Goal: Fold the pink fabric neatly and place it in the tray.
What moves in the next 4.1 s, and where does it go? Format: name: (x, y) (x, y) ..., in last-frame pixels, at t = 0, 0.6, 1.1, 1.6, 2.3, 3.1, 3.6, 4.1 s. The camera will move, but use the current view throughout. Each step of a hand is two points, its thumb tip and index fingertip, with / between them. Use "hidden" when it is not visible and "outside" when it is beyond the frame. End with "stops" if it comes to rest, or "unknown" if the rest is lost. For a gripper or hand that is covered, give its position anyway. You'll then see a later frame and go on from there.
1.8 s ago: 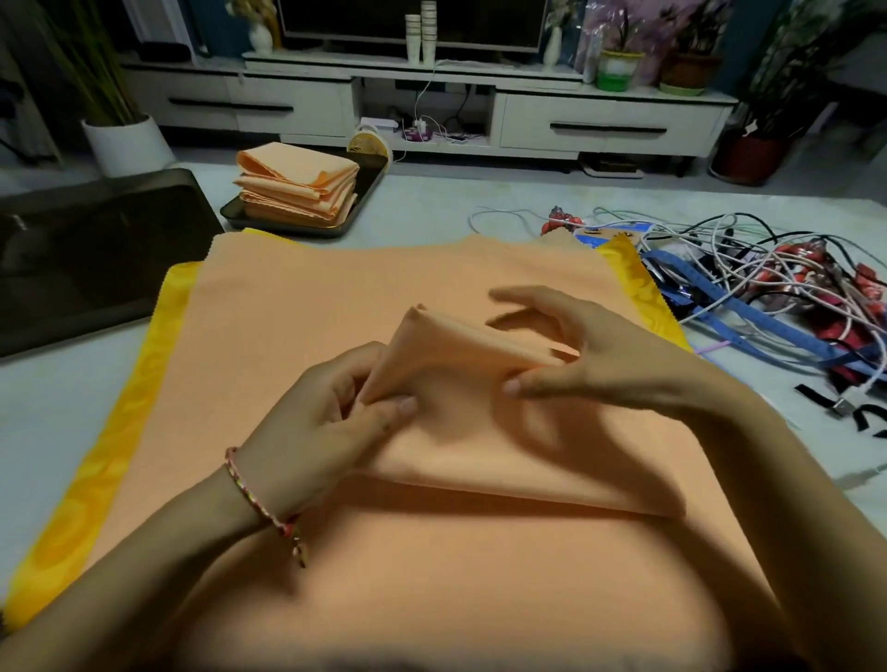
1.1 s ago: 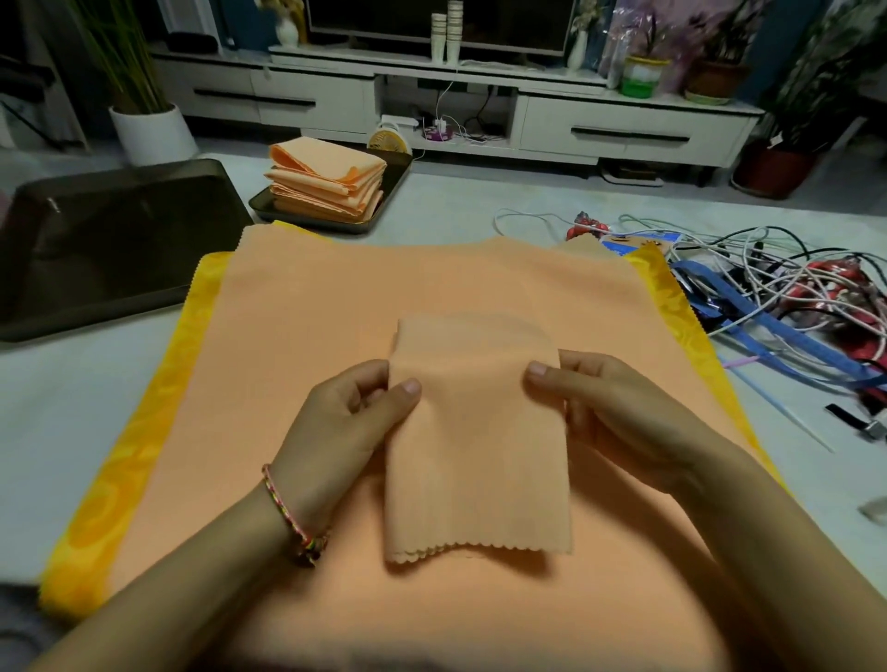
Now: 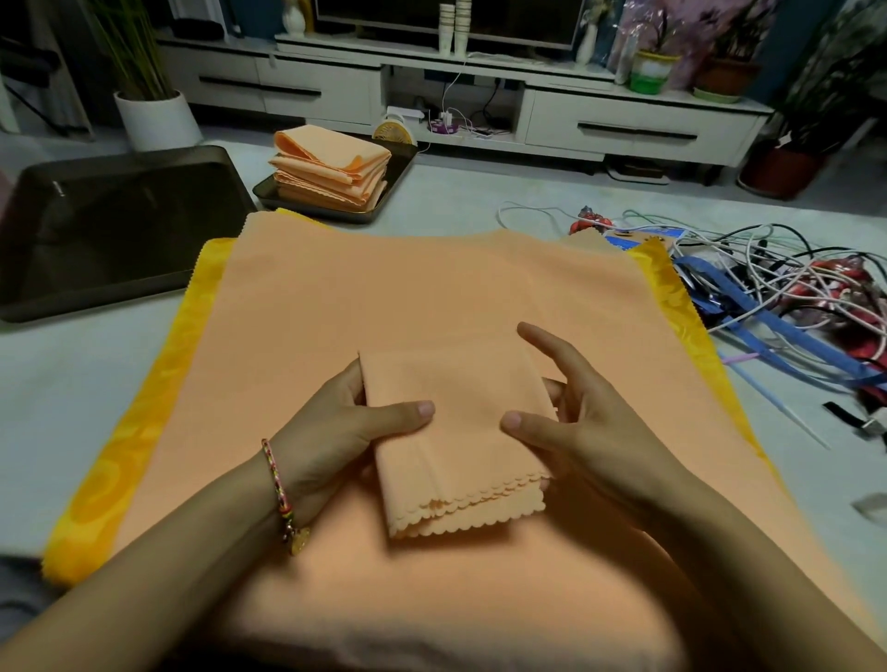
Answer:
pink scalloped cloth: (457, 432) (471, 426) (483, 420) (473, 422) (419, 431) (296, 160) (305, 143) (316, 139)

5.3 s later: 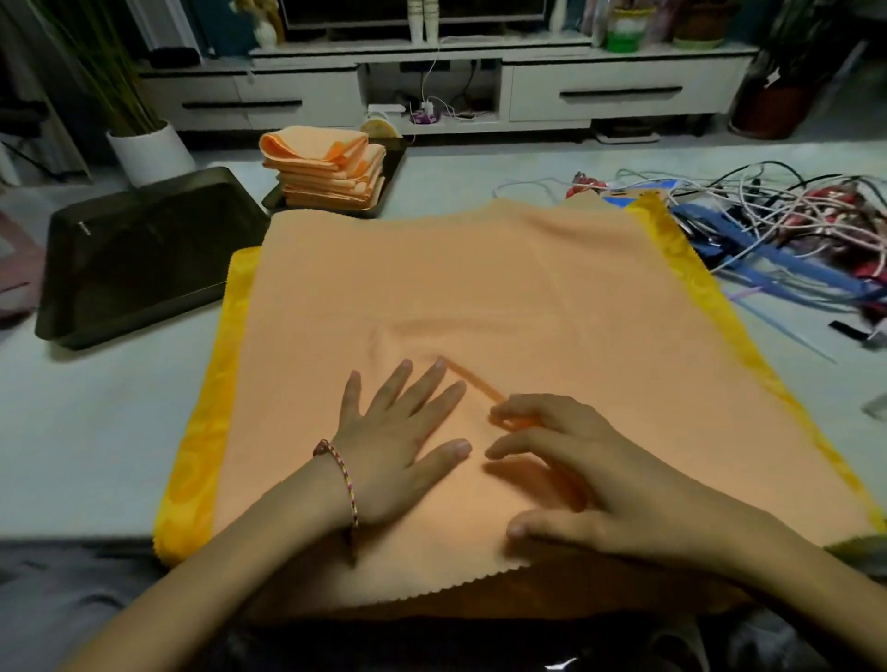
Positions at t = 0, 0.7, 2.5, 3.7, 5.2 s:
pink scalloped cloth: (478, 374) (492, 363) (483, 403) (449, 377) (437, 348)
left hand: (477, 454)/(469, 367) (528, 514)/(511, 414) (291, 368)/(265, 375) (267, 301)/(249, 317) (412, 444)/(426, 366)
right hand: (502, 526)/(477, 451) (542, 470)/(485, 429) (659, 337)/(653, 342) (604, 263)/(598, 247) (513, 362)/(497, 311)

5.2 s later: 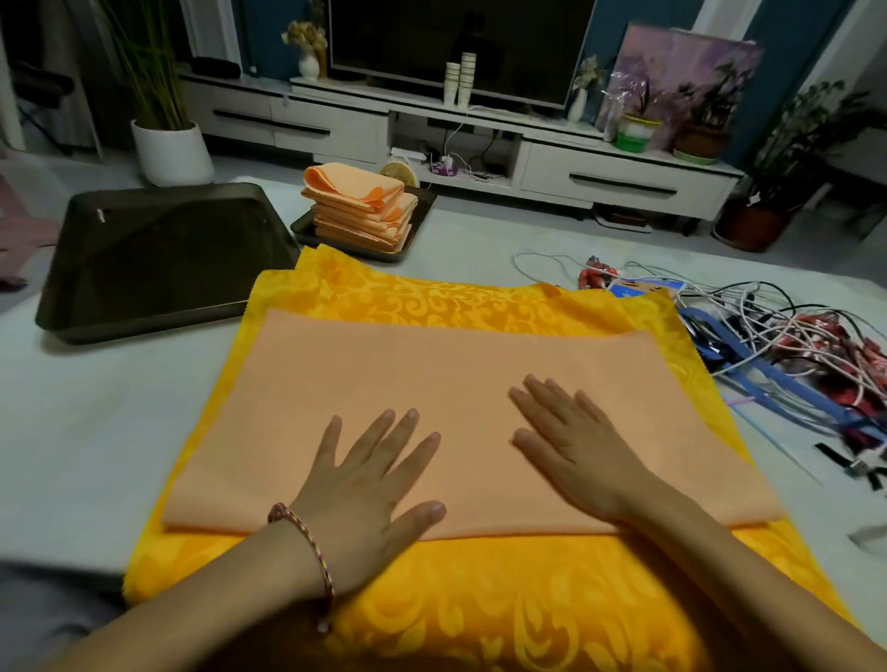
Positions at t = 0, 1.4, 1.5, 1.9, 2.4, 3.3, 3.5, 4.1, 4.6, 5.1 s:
pink scalloped cloth: (464, 416) (470, 428) (481, 431) (456, 427) (355, 413) (338, 414) (330, 417) (443, 432) (444, 422) (458, 414)
left hand: (435, 517)/(443, 428) (575, 568)/(561, 457) (570, 551)/(552, 445) (425, 355)/(441, 383) (241, 342)/(288, 392) (240, 361)/(226, 335) (235, 326)/(227, 311) (435, 489)/(443, 429) (439, 551)/(441, 432) (385, 559)/(408, 432)
right hand: (533, 440)/(511, 379) (706, 444)/(712, 456) (723, 446)/(710, 446) (642, 452)/(636, 425) (327, 497)/(278, 439) (386, 496)/(389, 460) (436, 437)/(470, 397) (553, 451)/(554, 421) (482, 546)/(450, 477) (560, 465)/(559, 445)

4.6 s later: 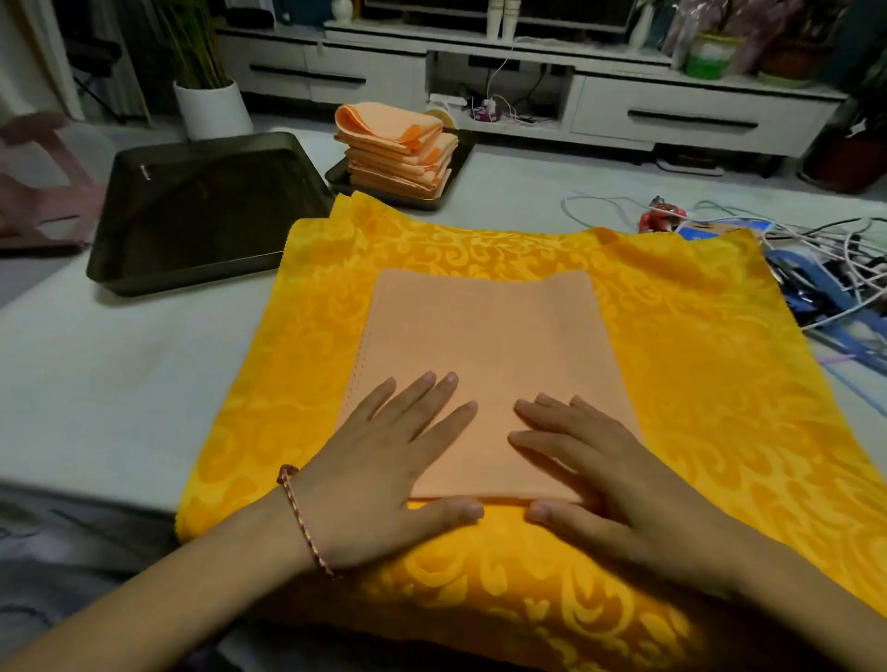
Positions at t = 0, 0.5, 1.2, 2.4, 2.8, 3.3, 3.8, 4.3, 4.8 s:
pink scalloped cloth: (488, 374) (504, 365) (517, 392) (520, 369) (520, 369) (520, 361) (529, 405) (535, 406) (533, 427)
left hand: (483, 508)/(485, 385) (425, 513)/(449, 385) (391, 355)/(387, 380) (476, 376)/(468, 312) (490, 387)/(460, 319) (487, 425)/(484, 377) (489, 347)/(510, 355) (469, 377)/(496, 362) (516, 395)/(525, 408)
right hand: (529, 505)/(494, 433) (619, 424)/(619, 401) (626, 467)/(614, 459) (498, 355)/(507, 306) (596, 352)/(620, 307) (603, 353)/(600, 367) (575, 362)/(581, 395) (581, 387)/(548, 353) (592, 393)/(607, 406)

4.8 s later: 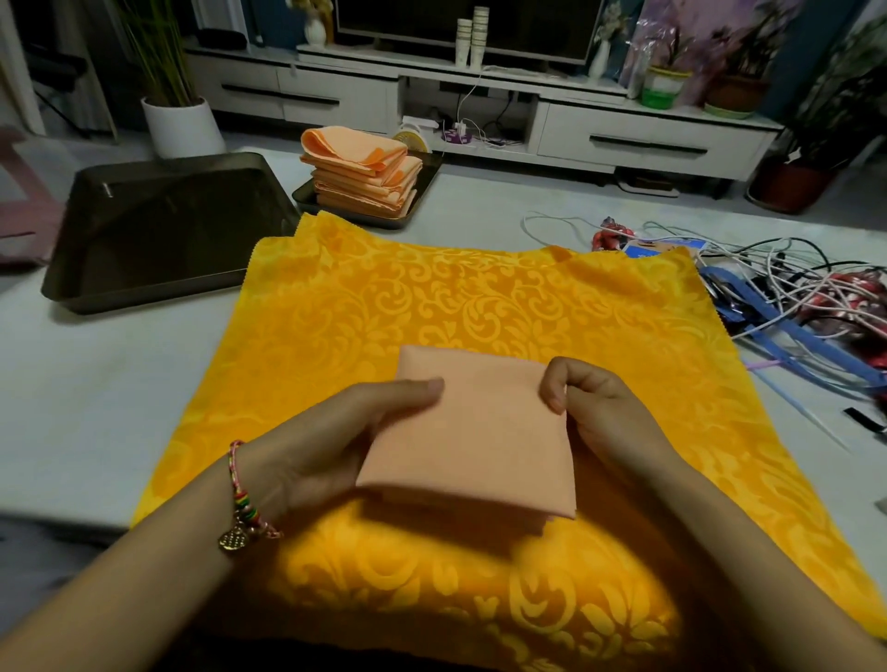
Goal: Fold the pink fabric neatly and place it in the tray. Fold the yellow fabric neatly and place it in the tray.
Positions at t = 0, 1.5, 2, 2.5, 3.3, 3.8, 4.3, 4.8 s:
pink scalloped cloth: (474, 430) (355, 137) stops
yellow patterned cloth: (485, 326) (485, 326) (485, 326) (485, 326) (480, 392) (479, 382) (478, 431) (476, 430)
left hand: (461, 401)/(473, 414) (286, 208)/(303, 225) (407, 357)/(405, 334) (457, 439)/(454, 353) (490, 574)/(468, 398) (435, 535)/(461, 410) (306, 559)/(318, 590) (341, 365)/(331, 367)
right hand: (540, 399)/(546, 409) (381, 159)/(383, 148) (456, 339)/(439, 324) (535, 418)/(507, 410) (475, 570)/(475, 412) (541, 454)/(507, 413) (641, 573)/(648, 571) (613, 385)/(622, 393)

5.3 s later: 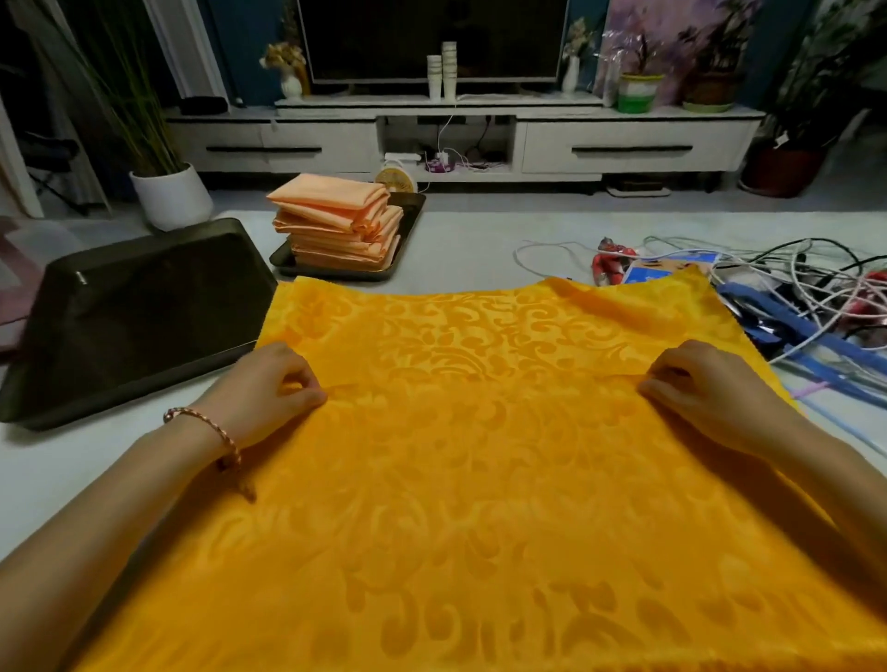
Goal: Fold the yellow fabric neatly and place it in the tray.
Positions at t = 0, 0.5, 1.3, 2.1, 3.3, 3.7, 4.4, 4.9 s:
yellow patterned cloth: (485, 492) (478, 497) (522, 498) (512, 521) (629, 494) (634, 494) (677, 502) (718, 523)
left hand: (325, 392)/(323, 391) (326, 377)/(322, 370) outside/(341, 515) outside/(215, 669) (710, 553)/(687, 443) (674, 641)/(642, 508) (581, 640)/(600, 538) (737, 616)/(710, 536)
right hand: (637, 382)/(642, 381) (627, 366)/(643, 363) (461, 575)/(439, 530) (451, 579)/(434, 529) (763, 363)/(695, 399) (694, 456)/(705, 396) (778, 469)/(755, 406) (744, 487)/(722, 434)

